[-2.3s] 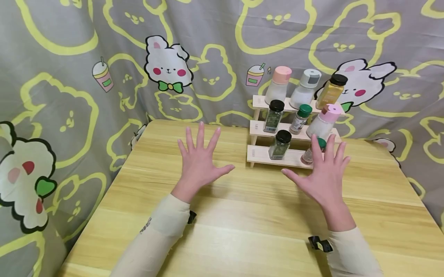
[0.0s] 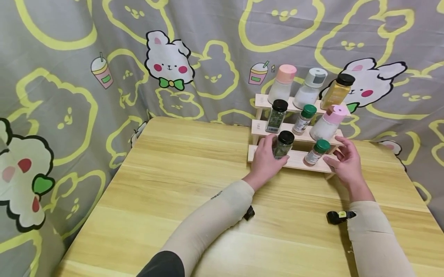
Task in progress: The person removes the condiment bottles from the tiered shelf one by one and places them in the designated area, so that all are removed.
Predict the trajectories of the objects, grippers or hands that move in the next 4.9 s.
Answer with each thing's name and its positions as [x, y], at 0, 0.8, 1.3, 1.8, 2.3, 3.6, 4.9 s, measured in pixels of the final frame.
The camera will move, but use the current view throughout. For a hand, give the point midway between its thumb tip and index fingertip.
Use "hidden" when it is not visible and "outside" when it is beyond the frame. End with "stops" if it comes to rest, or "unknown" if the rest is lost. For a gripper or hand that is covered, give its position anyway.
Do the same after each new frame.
small black-capped herb jar: [282, 145] [282, 145] [277, 144] [261, 140] [241, 133] [235, 123] [231, 123]
left hand: [284, 146] [285, 146] [280, 145] [264, 141] [243, 134] [237, 124] [233, 124]

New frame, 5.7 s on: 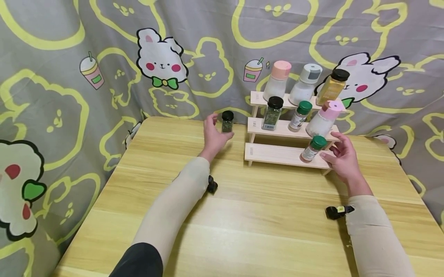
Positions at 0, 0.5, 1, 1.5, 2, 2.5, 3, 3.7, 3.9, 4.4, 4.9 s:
green-capped red spice bottle: [314, 149] [314, 149] [314, 149] [314, 149] [314, 149] [314, 149] [314, 148] [315, 149] [314, 149] [304, 150] [287, 150]
left hand: [225, 123] [229, 129] [244, 136] [268, 145] [293, 145] [306, 146] [316, 147] [318, 148] [317, 148] [309, 149] [292, 149]

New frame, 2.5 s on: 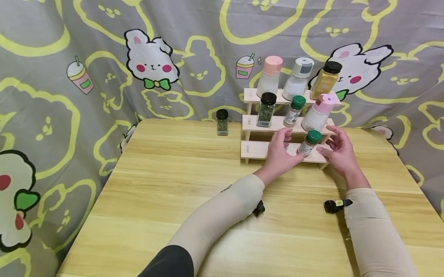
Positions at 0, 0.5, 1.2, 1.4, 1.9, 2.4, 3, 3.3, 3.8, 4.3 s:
green-capped red spice bottle: [309, 143] [309, 143] [311, 143] [309, 144] [299, 145] [281, 147] [247, 144] [228, 138] [209, 129] [202, 122]
left hand: [301, 141] [311, 142] [313, 143] [312, 143] [304, 145] [286, 146] [251, 142] [231, 137] [212, 128] [205, 121]

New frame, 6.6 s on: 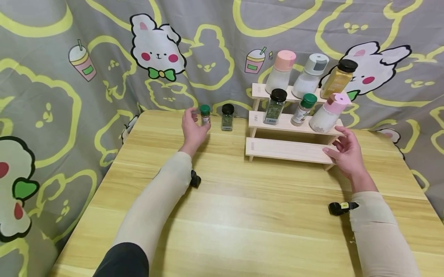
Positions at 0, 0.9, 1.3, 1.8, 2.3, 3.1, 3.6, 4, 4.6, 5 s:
tall black-capped herb jar: [275, 106] [275, 106] [275, 106] [275, 106] [275, 105] [272, 107] [262, 108] [247, 108] [215, 111] [197, 113]
left hand: [203, 116] [228, 116] [256, 117] [274, 106] [277, 104] [274, 107] [264, 108] [248, 108] [216, 111] [198, 113]

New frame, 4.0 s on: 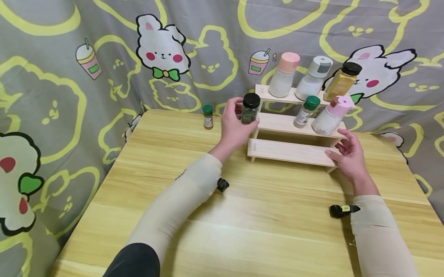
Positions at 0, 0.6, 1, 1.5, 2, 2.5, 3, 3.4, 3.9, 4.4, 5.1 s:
tall black-capped herb jar: [250, 109] [218, 111] [201, 113] [189, 112] [189, 112] [189, 113] stops
left hand: [251, 109] [219, 111] [201, 113] [190, 112] [189, 111] [190, 113] [190, 114] [190, 114] [189, 115] [188, 120] [197, 123]

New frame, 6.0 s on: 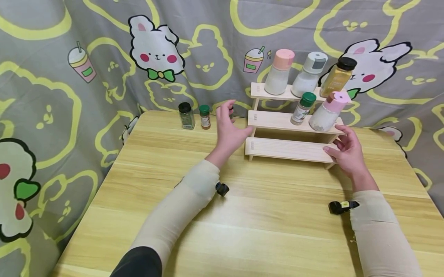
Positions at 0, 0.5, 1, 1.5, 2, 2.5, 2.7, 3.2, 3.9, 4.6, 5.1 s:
green-capped pale spice bottle: [303, 109] [303, 109] [303, 109] [304, 106] [306, 106] [303, 105] [299, 105] [283, 102] [244, 104] [226, 122] [226, 127]
left hand: [245, 112] [276, 106] [295, 104] [307, 104] [310, 104] [306, 103] [302, 102] [285, 100] [246, 103] [226, 121] [226, 126]

